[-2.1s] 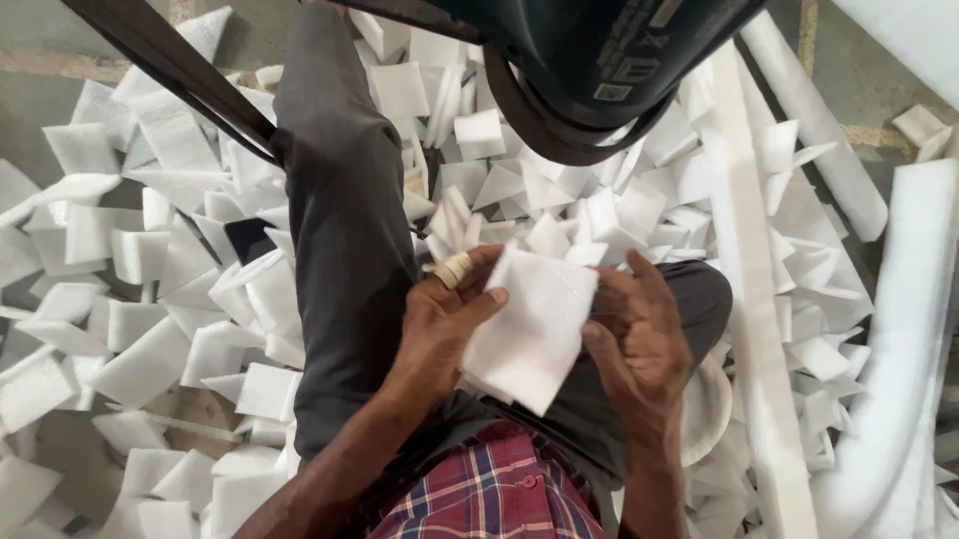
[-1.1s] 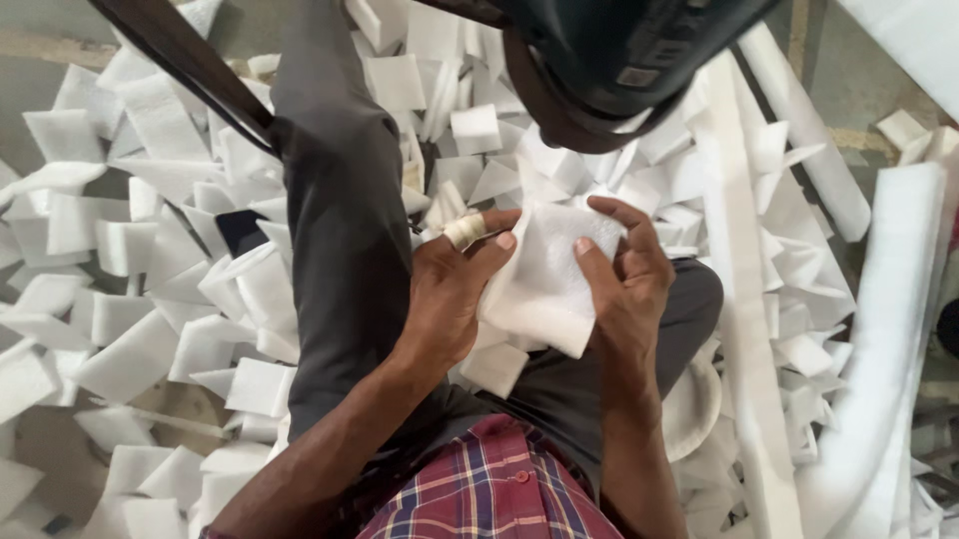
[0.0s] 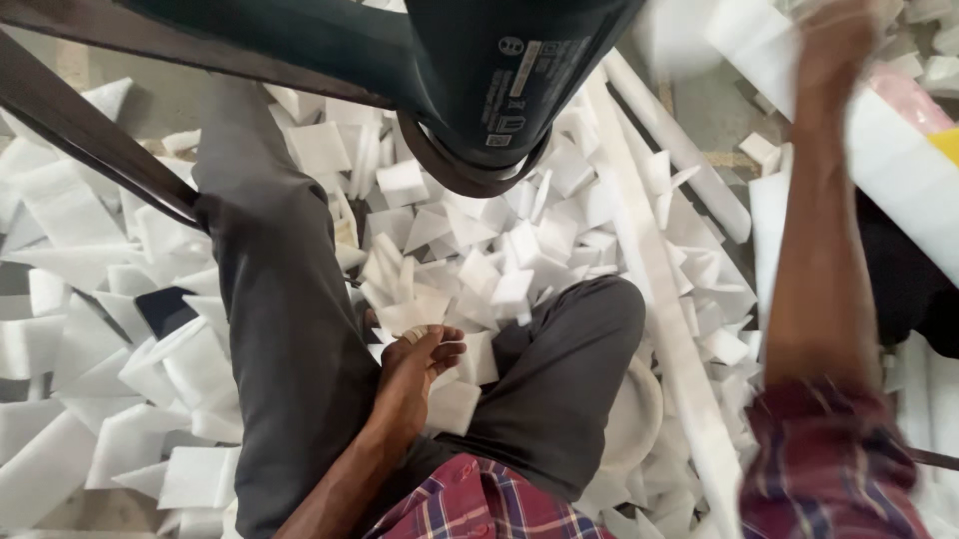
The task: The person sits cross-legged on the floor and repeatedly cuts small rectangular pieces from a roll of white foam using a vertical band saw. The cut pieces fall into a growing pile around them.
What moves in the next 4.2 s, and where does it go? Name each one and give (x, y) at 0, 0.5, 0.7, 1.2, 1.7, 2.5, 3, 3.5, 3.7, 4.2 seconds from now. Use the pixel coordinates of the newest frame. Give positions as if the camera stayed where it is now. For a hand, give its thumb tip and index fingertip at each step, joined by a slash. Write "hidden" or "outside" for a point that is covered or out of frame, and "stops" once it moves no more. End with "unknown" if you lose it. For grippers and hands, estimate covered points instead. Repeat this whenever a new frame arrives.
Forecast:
folded white foam piece: hidden (529, 270) (505, 274) (517, 330) (462, 248) (478, 356) (561, 268) (560, 267) (560, 277) (510, 341)
left hand: (435, 335)/(450, 338) (436, 329)/(449, 332) (441, 331)/(454, 332) (478, 332)/(479, 325) (388, 229)/(437, 214) (454, 366)/(463, 348) (457, 274)/(442, 249) (468, 270)/(467, 250) (459, 259)/(455, 248) (469, 324)/(457, 312)
right hand: (697, 194)/(691, 170) (534, 229)/(582, 212) (506, 251)/(530, 234) (535, 346)/(536, 315) (530, 290)/(498, 266) (502, 394)/(494, 362) (596, 292)/(596, 269) (593, 291)/(600, 269) (584, 296)/(597, 266) (527, 341)/(533, 310)

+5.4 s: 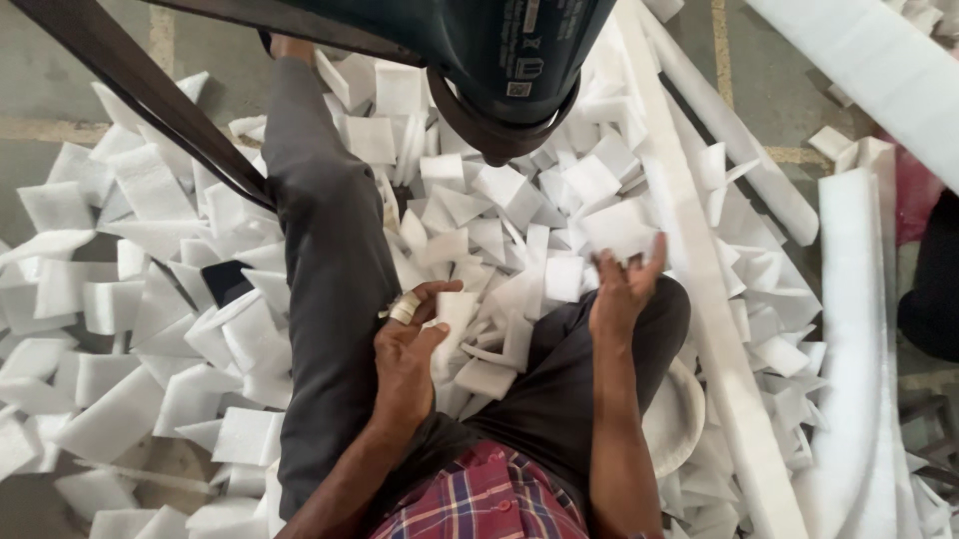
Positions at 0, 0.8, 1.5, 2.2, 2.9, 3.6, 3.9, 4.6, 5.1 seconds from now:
folded white foam piece: hidden hidden (540, 311) (510, 322) (529, 274) (535, 274) (562, 269) (537, 268) (514, 267)
flat white foam square: hidden hidden hidden hidden hidden hidden hidden (501, 327) (415, 248)
left hand: (444, 330)/(446, 286) (452, 336)/(448, 292) (454, 311)/(454, 257) (474, 324)/(475, 277) (428, 216)/(380, 184) (460, 283)/(447, 263) (469, 286)/(466, 264) (483, 356)/(495, 339) (398, 272)/(387, 236)
right hand: (605, 250)/(657, 227) (515, 207)/(526, 172) (552, 302)/(567, 286) (523, 317)/(548, 281) (545, 273)/(555, 255) (547, 272)/(557, 254) (577, 266)/(587, 249) (545, 265)/(559, 240) (523, 266)/(538, 239)

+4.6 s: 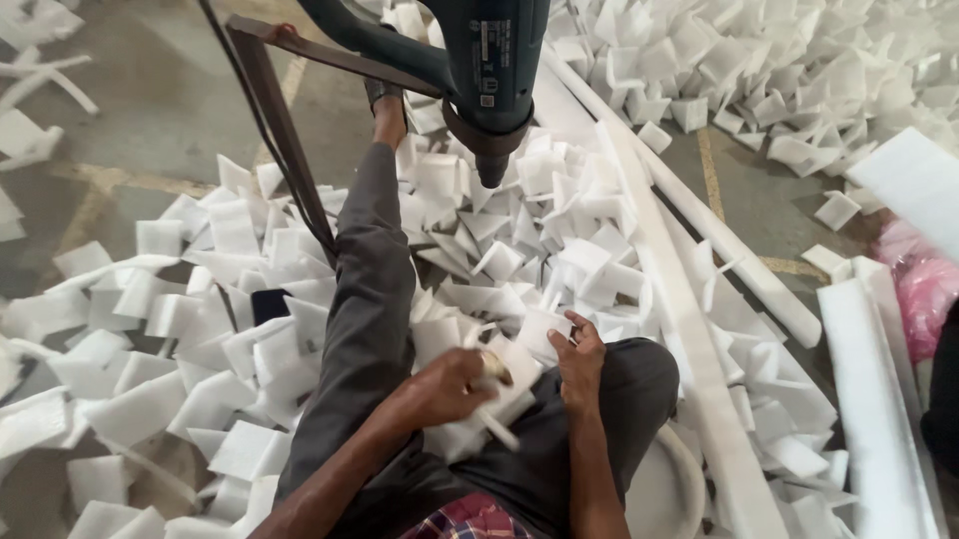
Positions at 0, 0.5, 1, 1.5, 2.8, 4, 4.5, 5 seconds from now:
folded white foam piece: (544, 335) (524, 330) (477, 335) (557, 315) (510, 395) hidden hidden (439, 378)
flat white foam square: (509, 371) (439, 307) (430, 324) (462, 340) hidden hidden hidden hidden
left hand: (492, 396)/(503, 383) (422, 326)/(416, 296) (418, 318)/(419, 292) (456, 363)/(442, 335) (492, 402)/(497, 368) unknown
right hand: (552, 332)/(565, 313) (531, 328)/(546, 307) (489, 332)/(496, 314) (562, 331)/(587, 312) (711, 460)/(717, 463) (645, 439)/(636, 436) (616, 412)/(617, 407) (575, 379)/(577, 371)

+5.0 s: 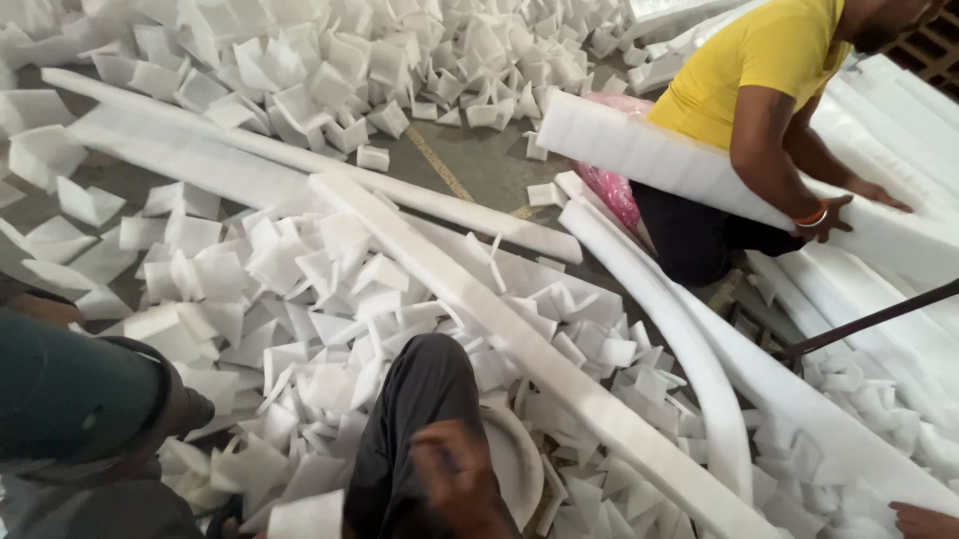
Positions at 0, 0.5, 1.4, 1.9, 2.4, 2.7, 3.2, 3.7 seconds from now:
folded white foam piece: (306, 518) outside (358, 470) (364, 478) (388, 436) (390, 405) (331, 330) hidden
dark teal heat gun: (78, 397) (78, 397) (151, 242) (153, 258) (198, 288) stops
left hand: (331, 520)/(327, 504) (294, 538)/(284, 530) outside outside outside outside outside outside
right hand: (422, 449)/(424, 433) (346, 489)/(335, 478) (372, 426)/(359, 411) (382, 441)/(377, 422) (405, 414)/(409, 404) (399, 385)/(408, 368) (337, 342)/(333, 319) (261, 378)/(264, 356)

